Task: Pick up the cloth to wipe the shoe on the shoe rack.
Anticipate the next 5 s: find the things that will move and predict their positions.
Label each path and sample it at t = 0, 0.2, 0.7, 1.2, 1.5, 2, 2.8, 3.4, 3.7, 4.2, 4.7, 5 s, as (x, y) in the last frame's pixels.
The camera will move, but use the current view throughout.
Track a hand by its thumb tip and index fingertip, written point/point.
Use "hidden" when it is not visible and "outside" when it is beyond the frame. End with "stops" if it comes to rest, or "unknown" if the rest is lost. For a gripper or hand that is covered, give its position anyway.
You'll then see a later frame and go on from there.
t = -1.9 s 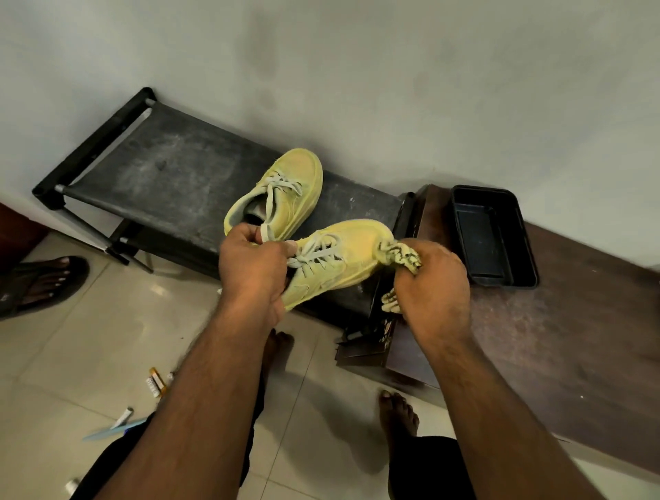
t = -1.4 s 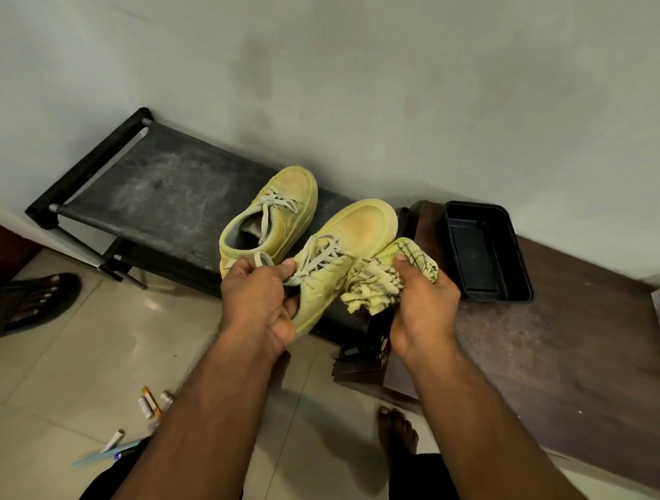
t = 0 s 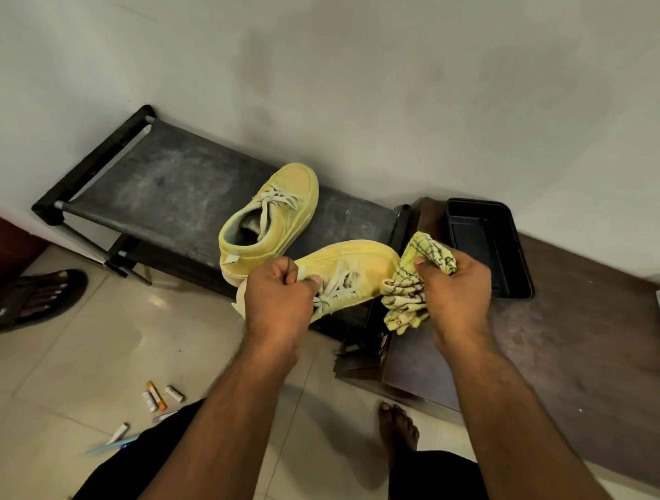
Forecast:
yellow sneaker: (328, 280) (325, 287) (312, 291) (321, 290) (321, 291) (327, 261) (342, 262) (343, 255) (343, 259) (335, 268) (306, 279) (292, 299)
yellow checked cloth: (415, 280) (441, 249) (365, 267) (413, 261) (404, 259) (412, 260) (397, 242) (393, 270) (405, 269) (423, 246) (374, 256) (356, 266)
left hand: (329, 278)/(302, 286) (320, 293)/(301, 293) (309, 305)/(297, 305) (308, 302)/(301, 296) (296, 295)/(289, 285) (272, 281)/(282, 261) (305, 289)/(324, 274) (308, 290)/(308, 269) (304, 285)/(298, 268) (310, 281)/(307, 285) (325, 304)/(310, 325) (320, 324)/(311, 349)
right hand: (418, 258)/(422, 242) (446, 252)/(453, 218) (355, 304)/(334, 253) (421, 280)/(415, 244) (405, 266)/(402, 233) (408, 260)/(419, 228) (370, 253)/(412, 220) (395, 250)/(412, 229) (416, 243)/(424, 226) (378, 259)/(392, 218) (354, 281)/(346, 241) (327, 302)/(310, 263)

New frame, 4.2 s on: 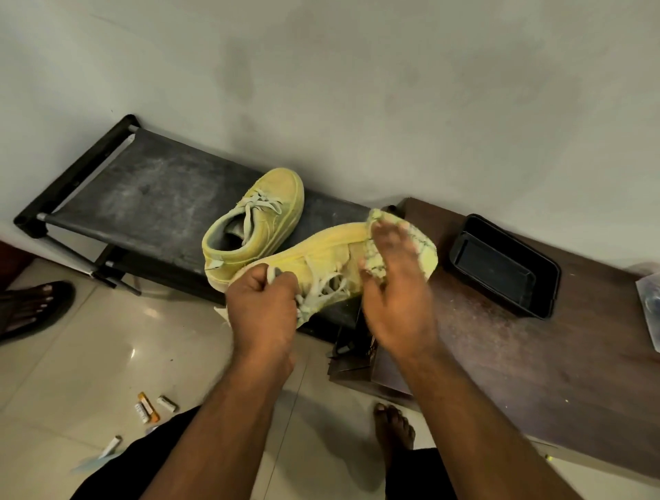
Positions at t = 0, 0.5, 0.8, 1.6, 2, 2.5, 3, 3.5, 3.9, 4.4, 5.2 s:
yellow sneaker: (320, 270) (290, 282) (278, 302) (269, 313) (294, 307) (283, 296) (285, 281) (295, 276) (296, 274) (292, 262) (292, 260)
yellow checked cloth: (404, 245) (358, 257) (341, 267) (321, 272) (361, 258) (313, 293) (317, 280) (333, 270) (335, 273) (287, 292) (284, 279)
left hand: (295, 283)/(291, 288) (311, 306)/(295, 327) (307, 327)/(297, 351) (308, 331)/(303, 352) (273, 337)/(253, 341) (264, 330)/(221, 328) (278, 321)/(252, 304) (272, 323)/(245, 317) (261, 323)/(261, 317) (259, 310)/(248, 307) (262, 310)/(246, 297)
right hand: (361, 259)/(374, 219) (339, 282)/(330, 243) (313, 304)/(295, 266) (296, 319)/(274, 283) (335, 269)/(334, 243) (293, 324)/(275, 285) (314, 308)/(291, 268) (322, 294)/(311, 255) (340, 297)/(319, 257) (296, 327)/(272, 298) (292, 325)/(270, 300)

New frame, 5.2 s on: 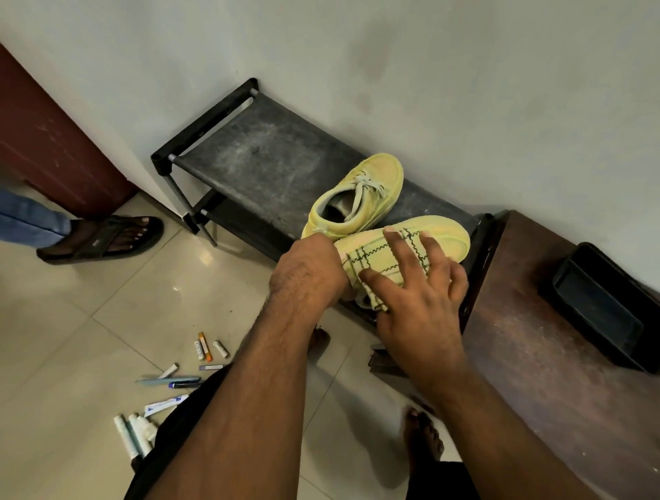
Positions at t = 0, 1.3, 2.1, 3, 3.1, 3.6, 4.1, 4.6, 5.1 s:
yellow sneaker: (392, 245) (391, 255) (394, 253) (392, 277) (378, 278) (381, 273) (378, 276) (390, 263) (402, 331)
yellow checked cloth: (384, 262) (426, 256) (434, 263) (446, 245) (424, 256) (432, 251) (419, 254) (467, 246) (425, 258)
left hand: (354, 286)/(339, 270) (385, 288)/(349, 276) (408, 275)/(415, 276) (369, 293)/(380, 297) (366, 298)/(380, 298) (371, 298)/(385, 302) (371, 300)/(380, 302) (366, 197)/(376, 220) (396, 253)/(407, 270)
right hand: (382, 307)/(366, 279) (431, 283)/(421, 242) (436, 283)/(423, 250) (448, 274)/(448, 235) (435, 296)/(414, 254) (433, 296)/(414, 261) (405, 292)/(399, 247) (469, 276)/(470, 226) (428, 290)/(416, 258)

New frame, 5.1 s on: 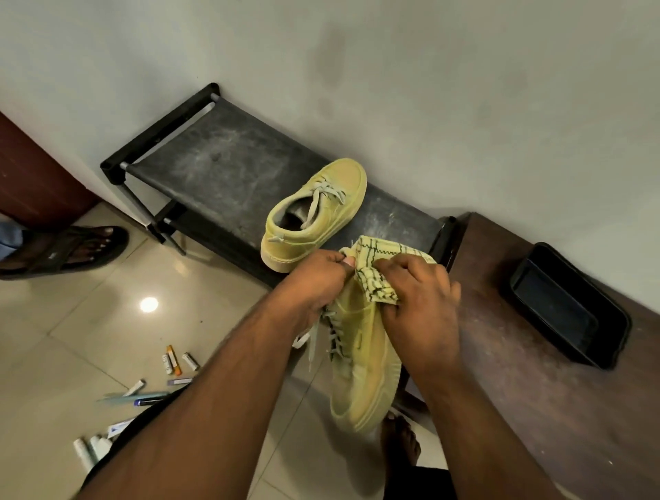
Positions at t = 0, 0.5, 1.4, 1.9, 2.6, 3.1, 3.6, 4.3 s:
yellow sneaker: (363, 340) (354, 331) (335, 332) (343, 326) (354, 331) (356, 332) (358, 329) (347, 327)
yellow checked cloth: (384, 266) (382, 288) (385, 293) (408, 279) (377, 282) (381, 297) (399, 276) (404, 281)
left hand: (356, 260)/(367, 278) (345, 255)/(348, 266) (361, 273)/(362, 286) (363, 273)/(366, 285) (330, 252)/(333, 260) (328, 254)/(339, 263) (348, 261)/(354, 268) (362, 284)/(371, 289)
right hand: (387, 298)/(375, 266) (386, 325)/(368, 293) (382, 304)/(379, 288) (416, 298)/(394, 284) (382, 313)/(366, 274) (381, 311)/(365, 288) (405, 295)/(391, 261) (413, 297)/(395, 270)

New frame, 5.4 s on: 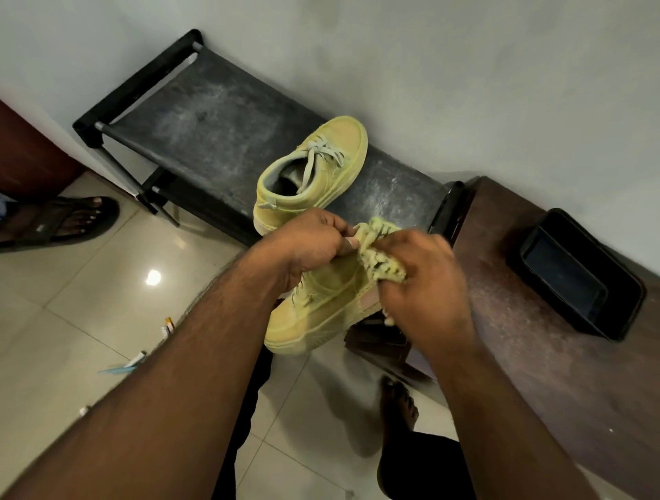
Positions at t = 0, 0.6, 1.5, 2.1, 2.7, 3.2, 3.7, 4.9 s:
yellow sneaker: (330, 296) (343, 298) (345, 288) (335, 299) (339, 288) (357, 305) (400, 429) (208, 121)
yellow checked cloth: (378, 253) (410, 255) (414, 269) (385, 257) (397, 250) (419, 273) (484, 414) (352, 204)
left hand: (354, 247)/(362, 248) (370, 242)/(365, 263) (370, 232)/(347, 254) (359, 229)/(350, 234) (361, 209)/(355, 219) (391, 257)/(377, 261) (416, 422)/(426, 434) (179, 171)/(206, 146)
right hand: (387, 267)/(373, 241) (413, 261)/(395, 243) (407, 267)/(396, 252) (378, 285)/(366, 250) (392, 280)/(380, 240) (433, 290)/(408, 253) (456, 391)/(447, 397) (356, 205)/(334, 184)

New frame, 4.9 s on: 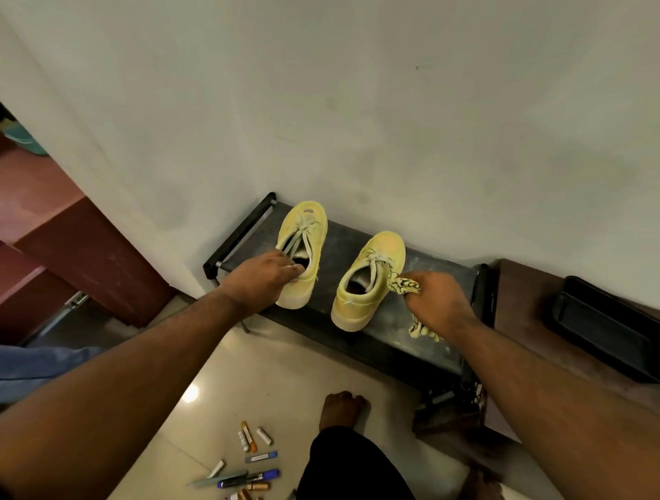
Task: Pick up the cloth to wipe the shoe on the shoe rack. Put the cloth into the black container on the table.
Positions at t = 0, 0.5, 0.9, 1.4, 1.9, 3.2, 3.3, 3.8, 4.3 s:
yellow sneaker: (301, 253) (318, 257) stops
yellow checked cloth: (408, 294) (431, 293) (468, 297) (503, 300) outside (559, 297) (563, 300) (553, 302) (552, 306)
black plastic container: (610, 328) (610, 328) (610, 328) (610, 328) (606, 326) (528, 316) (528, 314) (537, 306) (540, 304)
left hand: (287, 288)/(303, 269) (296, 281)/(312, 267) (373, 304)/(365, 283) (384, 300)/(378, 286) (581, 311)/(549, 317) (521, 273)/(516, 276) stops
right hand: (412, 294)/(392, 281) (432, 292)/(420, 280) (475, 298)/(461, 278) (516, 312)/(496, 281) outside (577, 333)/(560, 304) (567, 323)/(550, 301) (554, 329)/(545, 303) (541, 313)/(537, 309)

